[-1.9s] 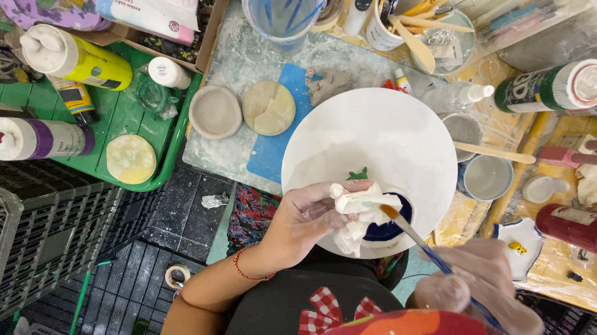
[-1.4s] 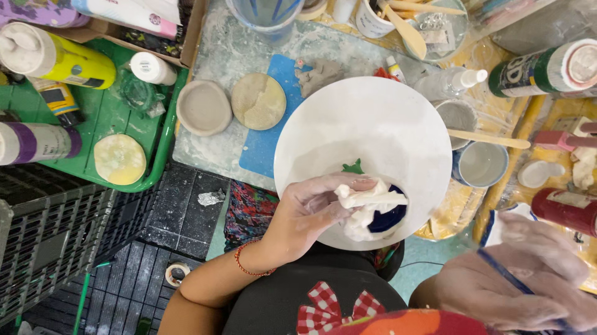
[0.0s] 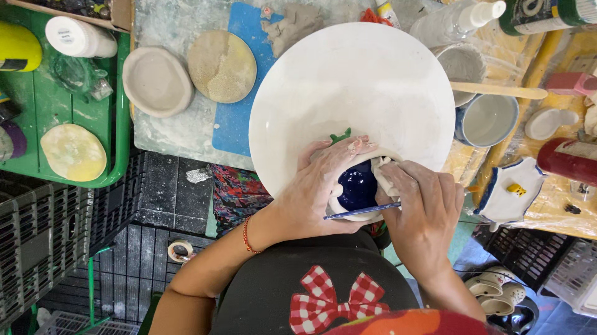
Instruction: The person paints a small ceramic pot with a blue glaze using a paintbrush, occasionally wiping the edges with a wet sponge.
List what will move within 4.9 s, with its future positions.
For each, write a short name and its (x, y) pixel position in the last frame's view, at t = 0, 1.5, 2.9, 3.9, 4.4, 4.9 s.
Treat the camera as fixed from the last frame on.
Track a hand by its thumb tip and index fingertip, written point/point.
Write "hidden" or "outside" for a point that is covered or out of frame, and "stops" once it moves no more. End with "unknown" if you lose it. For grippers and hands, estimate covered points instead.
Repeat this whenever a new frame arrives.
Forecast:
blue-handled paintbrush: (396, 205) hidden (390, 202) (388, 226) (376, 223) (395, 231)
crumpled white wiping tissue: (385, 179) (397, 181) (379, 166) (364, 209) (351, 202) (392, 188)
left hand: (367, 222)/(358, 146) (366, 226)/(354, 144) (363, 226)/(365, 149) stops
right hand: (381, 191)/(387, 166) (419, 199)/(402, 183) (382, 183)/(384, 166) (382, 228)/(368, 200) (367, 220)/(351, 193) (425, 216)/(391, 197)

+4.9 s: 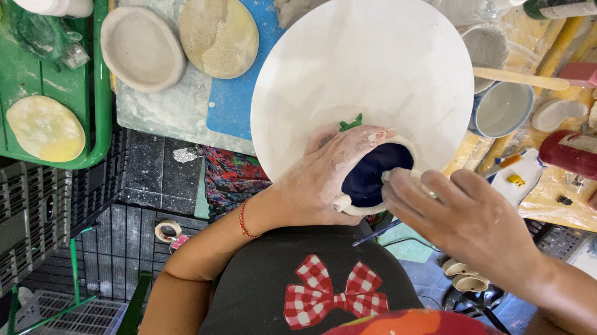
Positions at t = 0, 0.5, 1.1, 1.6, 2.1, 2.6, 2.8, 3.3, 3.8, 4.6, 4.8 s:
small white ceramic pot with blue interior: (377, 175) (377, 177) (386, 191) (386, 191) (374, 179) (377, 175) (372, 181) (364, 183) (357, 181) (296, 233) (296, 182)
blue-handled paintbrush: (396, 223) (519, 173) (476, 198) (497, 212) (397, 193) (372, 208) (374, 225) (381, 228) (395, 199) outside outside
crumpled white wiping tissue: (396, 179) (442, 187) (431, 198) (445, 185) (383, 168) (351, 190) (361, 191) (373, 192) (376, 171) (374, 195) (374, 195)
left hand: (372, 219)/(380, 136) (369, 250)/(377, 141) (399, 204)/(404, 178) (386, 236)/(409, 173) (370, 216)/(368, 139) (371, 218)/(374, 137) (366, 221)/(371, 139) (360, 223)/(367, 138) (358, 223)/(361, 139) (231, 263)/(311, 108) (219, 165)/(319, 112)
right hand: (429, 208)/(395, 188) (457, 182)/(446, 174) (430, 201)/(439, 173) (434, 182)/(454, 169) (386, 193)/(383, 169) (366, 207)/(354, 187) (406, 219)/(369, 200) (406, 217)/(378, 199) (384, 186)/(381, 170) outside outside

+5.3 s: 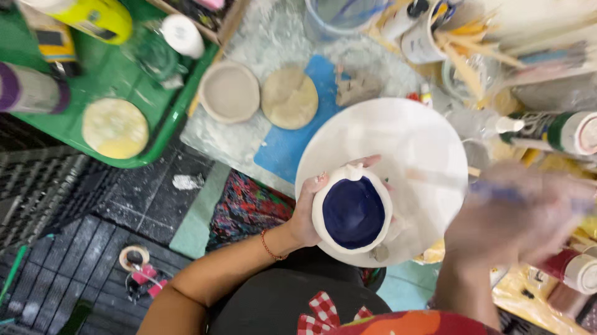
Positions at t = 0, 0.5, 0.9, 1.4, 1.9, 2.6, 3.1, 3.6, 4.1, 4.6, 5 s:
small white ceramic pot with blue interior: (353, 211) (361, 220) (363, 224) (361, 221) (359, 222) (362, 224) (359, 224) (362, 227) (366, 226) (364, 216) (364, 216)
blue-handled paintbrush: (499, 193) (399, 280) (389, 283) (407, 262) (375, 272) (416, 263) (417, 277) (432, 287) (447, 273) (433, 287) (445, 283)
left hand: (319, 170)/(380, 157) (340, 186)/(396, 177) (343, 197)/(395, 183) (345, 190)/(398, 183) (345, 188)/(399, 188) (352, 191)/(404, 191) (350, 189)/(406, 194) (352, 196)/(403, 198) (352, 207)/(396, 205) (348, 234)/(371, 176) (343, 230)/(370, 172)
right hand: (571, 205)/(556, 191) (404, 288)/(409, 282) (391, 280)/(395, 283) (400, 270)/(406, 264) (380, 277)/(378, 261) (399, 260)/(391, 249) (393, 273)/(375, 259) (406, 288)/(386, 276) (427, 268)/(413, 258) (422, 268)/(411, 263) (424, 272)/(414, 250)

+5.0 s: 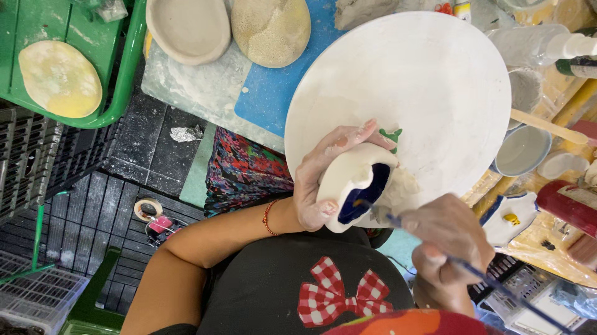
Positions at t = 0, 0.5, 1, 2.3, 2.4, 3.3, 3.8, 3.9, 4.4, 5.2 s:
small white ceramic pot with blue interior: (358, 187) (350, 184) (355, 184) (360, 175) (361, 175) (353, 181) (350, 186) (351, 180) (351, 187) (352, 186)
blue-handled paintbrush: (457, 263) (425, 235) (411, 244) (421, 233) (444, 242) (394, 252) (396, 258) (425, 249) (396, 266) (396, 244)
left hand: (331, 206)/(368, 130) (303, 175)/(371, 115) (316, 167)/(378, 109) (320, 158)/(374, 98) (322, 160)/(374, 98) (308, 161)/(377, 105) (309, 168)/(375, 113) (310, 168)/(374, 109) (309, 168)/(379, 115) (313, 170)/(380, 119)
right hand: (432, 252)/(421, 222) (408, 258)/(412, 236) (379, 251)/(392, 226) (406, 218)/(409, 201) (429, 219)/(428, 202) (395, 241)/(387, 236) (402, 252)/(402, 246) (411, 253)/(406, 242) (394, 266)/(389, 251) (387, 246)/(392, 228)

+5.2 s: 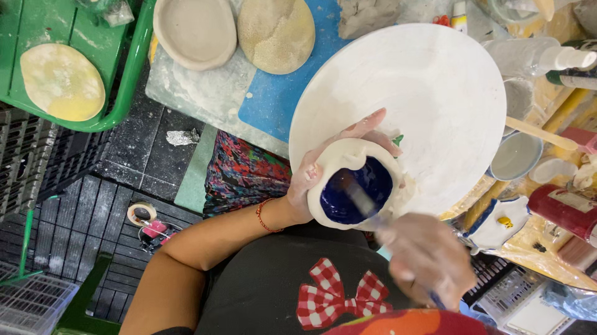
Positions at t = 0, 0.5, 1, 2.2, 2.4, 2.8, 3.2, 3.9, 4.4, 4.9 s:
small white ceramic pot with blue interior: (354, 185) (362, 188) (363, 186) (341, 178) (345, 176) (355, 182) (354, 181) (359, 181) (360, 178) (357, 177)
blue-handled paintbrush: (396, 244) (425, 238) (408, 235) (450, 213) (436, 203) (448, 223) (422, 196) (406, 221) (454, 223) (431, 222)
crumpled white wiping tissue: (407, 191) (407, 191) (407, 191) (407, 191) (406, 187) (364, 194) (360, 171) (353, 192) (383, 192) (367, 195)
left hand: (317, 169)/(381, 120) (334, 186)/(376, 121) (335, 187)/(374, 121) (291, 182)/(328, 126) (297, 181)/(333, 126) (317, 178)/(349, 135) (323, 179)/(350, 131) (329, 175)/(360, 138) (330, 166)/(362, 132) (322, 161)/(360, 131)
right hand: (387, 246)/(393, 227) (408, 244)/(419, 231) (389, 253)/(401, 224) (386, 194)/(428, 202) (387, 189)/(427, 200) (369, 201)/(422, 219) (354, 169)/(398, 196) (378, 226)/(367, 203) (410, 222)/(413, 190) (418, 231)/(390, 191)

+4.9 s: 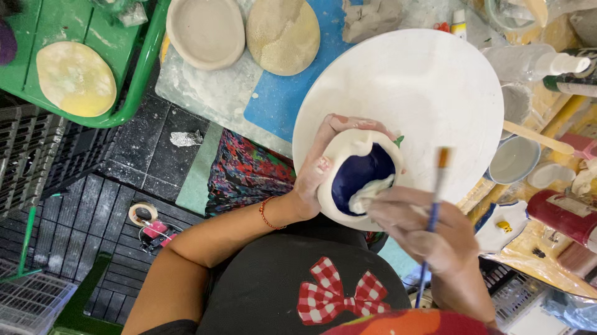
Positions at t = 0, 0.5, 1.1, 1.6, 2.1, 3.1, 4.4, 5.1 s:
small white ceramic pot with blue interior: (360, 179) (364, 184) (364, 181) (355, 179) (348, 175) (339, 179) (349, 189) (348, 195)
blue-handled paintbrush: (431, 225) (431, 199) (442, 222) (492, 233) (484, 194) outside (385, 259) (383, 253)
crumpled white wiping tissue: (369, 195) (388, 163) (384, 221) (446, 201) (426, 169) (414, 165) stops
left hand: (328, 163)/(363, 136) (348, 194)/(360, 137) (342, 186)/(360, 133) (316, 164)/(357, 132) (305, 146)/(358, 126) (296, 147)/(335, 136) (311, 156)/(354, 145) (322, 156)/(358, 154)
right hand: (419, 233)/(392, 196) (383, 172)/(398, 183) (388, 217)/(425, 223) (454, 203)/(479, 219) (439, 174)/(470, 190) outside (392, 259)/(396, 261) (396, 264)/(397, 255)

